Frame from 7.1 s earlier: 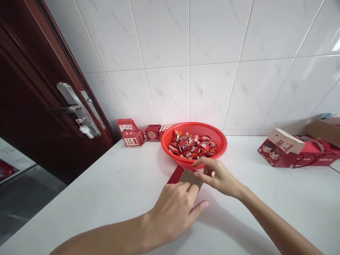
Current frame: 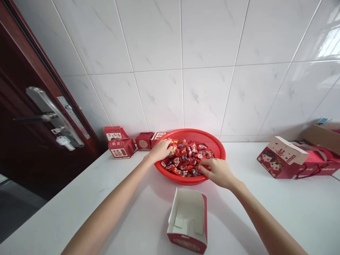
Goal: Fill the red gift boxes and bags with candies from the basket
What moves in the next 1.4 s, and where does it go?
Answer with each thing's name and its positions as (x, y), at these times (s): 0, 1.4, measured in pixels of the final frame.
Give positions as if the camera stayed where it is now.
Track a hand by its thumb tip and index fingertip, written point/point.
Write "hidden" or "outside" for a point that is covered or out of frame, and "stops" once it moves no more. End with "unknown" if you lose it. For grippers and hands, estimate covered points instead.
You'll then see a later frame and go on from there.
left hand: (171, 147)/(175, 146) (194, 138)/(190, 140)

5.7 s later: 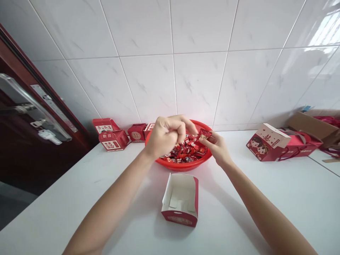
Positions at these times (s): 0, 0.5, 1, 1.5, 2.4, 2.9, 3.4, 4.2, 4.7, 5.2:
left hand: (182, 133)/(176, 147) (183, 144)/(189, 143) (187, 153)/(189, 149) (189, 135)/(179, 136) (187, 134)/(186, 136) (177, 149)/(181, 148) (184, 137)/(186, 136) (171, 146)/(179, 147) (184, 159)/(193, 158) (182, 148)/(191, 142)

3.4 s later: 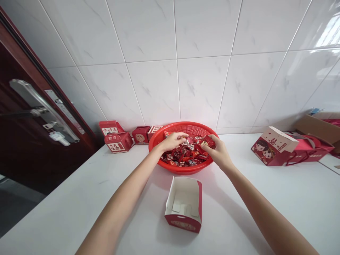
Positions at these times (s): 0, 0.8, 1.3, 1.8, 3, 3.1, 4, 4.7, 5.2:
left hand: (187, 140)/(189, 139) (175, 148)/(182, 150) (187, 162)/(196, 161) (185, 151)/(194, 145) (198, 136)/(200, 136) (201, 135)/(201, 139) (194, 155)/(192, 152) (203, 133)/(199, 139) (205, 142)/(205, 135)
right hand: (201, 144)/(202, 143) (201, 144)/(202, 141) (200, 143)/(203, 142) (201, 143)/(203, 141) (200, 140)/(203, 135) (200, 140)/(202, 135) (208, 134)/(213, 139) (203, 137)/(205, 140) (206, 136)/(207, 137)

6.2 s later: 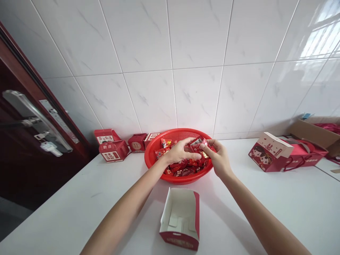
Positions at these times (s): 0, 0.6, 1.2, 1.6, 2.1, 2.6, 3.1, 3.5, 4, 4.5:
bunch of red wrapped candies: (199, 145) (200, 147) (202, 149) stops
left hand: (203, 157)/(203, 142) (202, 159)/(202, 141) (171, 143)/(170, 143) (175, 153)/(176, 147) (184, 158)/(183, 154) (176, 149)/(180, 151) (175, 165)/(182, 160) (178, 166)/(181, 159) (179, 161)/(184, 164) (187, 171)/(187, 172)

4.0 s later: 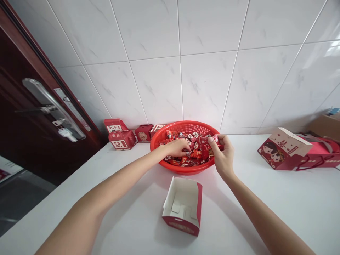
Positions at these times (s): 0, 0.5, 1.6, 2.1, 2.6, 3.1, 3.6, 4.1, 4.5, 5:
left hand: (184, 153)/(188, 156) (191, 163)/(191, 164) (192, 164)/(194, 164) (199, 148)/(192, 149) (197, 151)/(201, 144) (184, 144)/(186, 130) (189, 155)/(194, 155) (189, 153)/(194, 151) (191, 161)/(194, 151) (196, 157)/(196, 154)
right hand: (209, 137)/(212, 141) (209, 137)/(213, 141) (208, 137)/(212, 141) (210, 136)/(212, 140) (211, 135)/(212, 140) (217, 130)/(216, 134) (216, 132)/(215, 136) stops

